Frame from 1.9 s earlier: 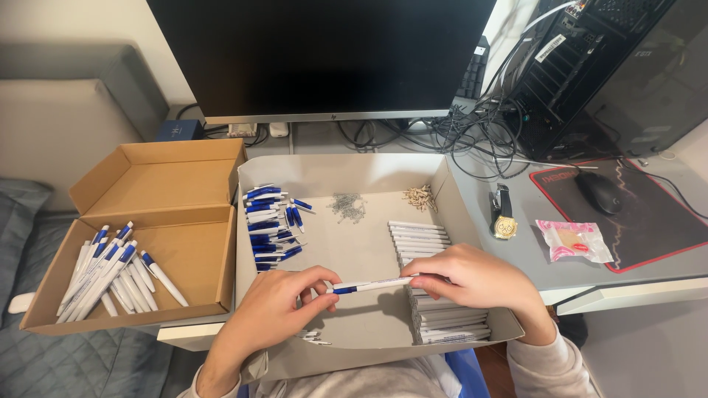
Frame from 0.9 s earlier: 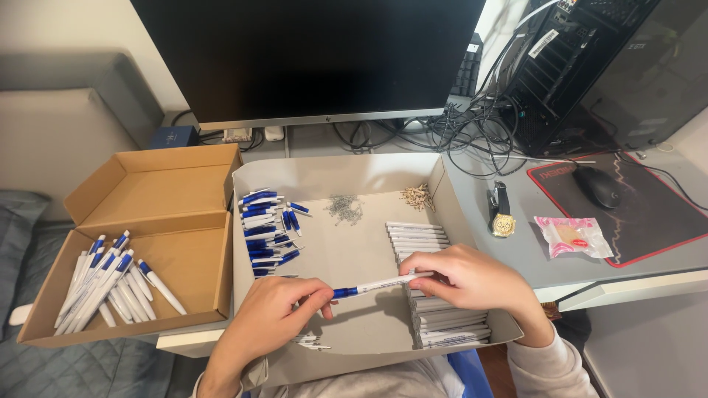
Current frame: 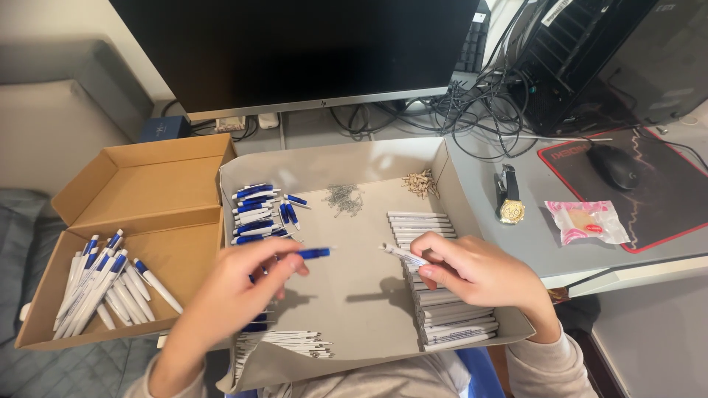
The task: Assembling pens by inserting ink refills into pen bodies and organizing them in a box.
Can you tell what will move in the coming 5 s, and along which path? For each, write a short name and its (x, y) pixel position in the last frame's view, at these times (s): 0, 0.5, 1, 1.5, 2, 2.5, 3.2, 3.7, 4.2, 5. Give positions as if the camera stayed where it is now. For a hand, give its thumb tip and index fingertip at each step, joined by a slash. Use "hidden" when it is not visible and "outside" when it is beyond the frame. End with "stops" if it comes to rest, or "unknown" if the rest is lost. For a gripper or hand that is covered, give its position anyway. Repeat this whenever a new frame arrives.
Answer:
blue pen top with white clip: (314, 253) (340, 189) (389, 164) (420, 152) hidden hidden hidden (438, 151) (432, 159) (426, 143)
white pen barrel: (414, 260) (410, 263) (408, 265) (411, 266) (409, 268) (410, 267) (410, 267) (413, 263) (413, 264) (431, 236)
left hand: (295, 260)/(307, 258) (328, 193)/(337, 181) (374, 166)/(377, 162) (405, 149)/(410, 147) (413, 158)/(416, 160) (416, 162)/(417, 166) (420, 162)/(426, 160) (431, 151)/(436, 134) (429, 154)/(433, 154) (421, 137)/(425, 138)
right hand: (425, 267)/(425, 265) (420, 271)/(423, 268) (426, 269)/(425, 269) (427, 271)/(423, 269) (431, 271)/(412, 262) (430, 270)/(412, 261) (429, 270)/(418, 266) (428, 269)/(424, 267) (428, 269)/(425, 267) (439, 242)/(428, 253)

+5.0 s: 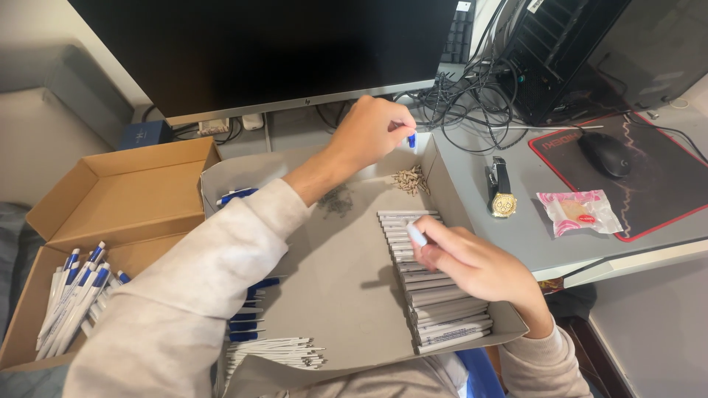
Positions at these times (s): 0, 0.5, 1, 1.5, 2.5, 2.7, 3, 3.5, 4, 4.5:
blue pen top with white clip: (412, 139) (414, 148) (420, 188) (430, 206) (416, 218) hidden hidden hidden hidden (305, 179)
white pen barrel: (419, 237) (427, 220) (451, 214) (455, 221) (452, 219) (451, 219) (453, 224) (419, 270) stops
left hand: (407, 133)/(411, 135) (405, 136)/(412, 134) (409, 177)/(418, 178) (421, 192)/(429, 197) (406, 224)/(408, 212) (413, 216)/(412, 215) (404, 169)/(398, 177) (405, 153)/(407, 156) (397, 158)/(397, 154) (279, 190)/(299, 181)
right hand: (428, 242)/(417, 254) (429, 226)/(407, 220) (438, 218)/(425, 201) (436, 219)/(418, 214) (438, 215)/(420, 230) (437, 216)/(415, 225) (440, 223)/(422, 224) (413, 273)/(400, 276) stops

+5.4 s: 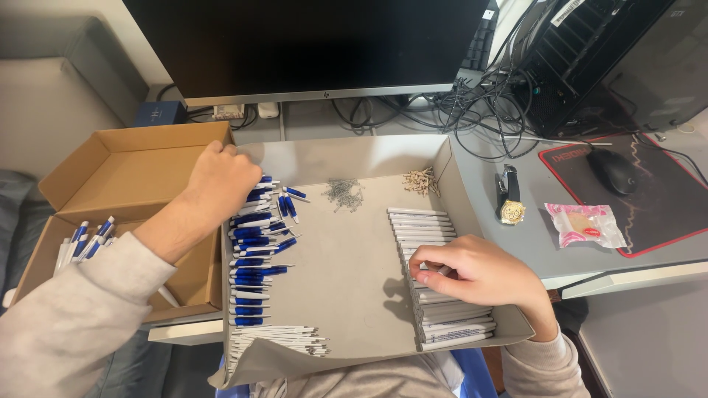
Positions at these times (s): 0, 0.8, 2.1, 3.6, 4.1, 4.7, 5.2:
thin white ink refill: hidden hidden hidden hidden (410, 271) (373, 277) (329, 298)
left hand: (233, 180)/(240, 184) (238, 183)/(248, 186) (385, 270)/(403, 264) (393, 267)/(416, 257) (368, 269)/(383, 266) (334, 274)/(315, 282) (295, 286)/(277, 298)
right hand: (423, 270)/(412, 276) (422, 271)/(412, 278) (422, 266)/(411, 273) (424, 268)/(441, 280) (421, 269)/(427, 282) (417, 274)/(417, 282) (417, 272)/(414, 278)

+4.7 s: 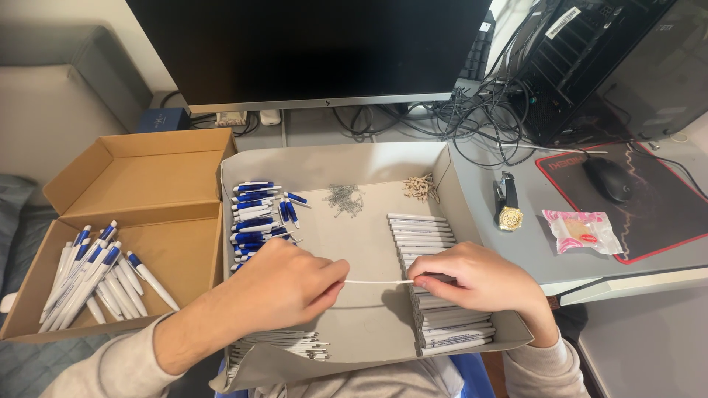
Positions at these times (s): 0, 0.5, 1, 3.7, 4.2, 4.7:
white pen barrel: (427, 279) (425, 273) (427, 248) hidden hidden hidden
thin white ink refill: (374, 282) (331, 303) (287, 324) hidden hidden hidden
left hand: (336, 279)/(317, 286) (297, 291)/(279, 303) (268, 310)/(253, 319) unknown
right hand: (418, 279)/(418, 287) (418, 278)/(415, 284) (415, 262)/(416, 259) (424, 267)/(423, 266) stops

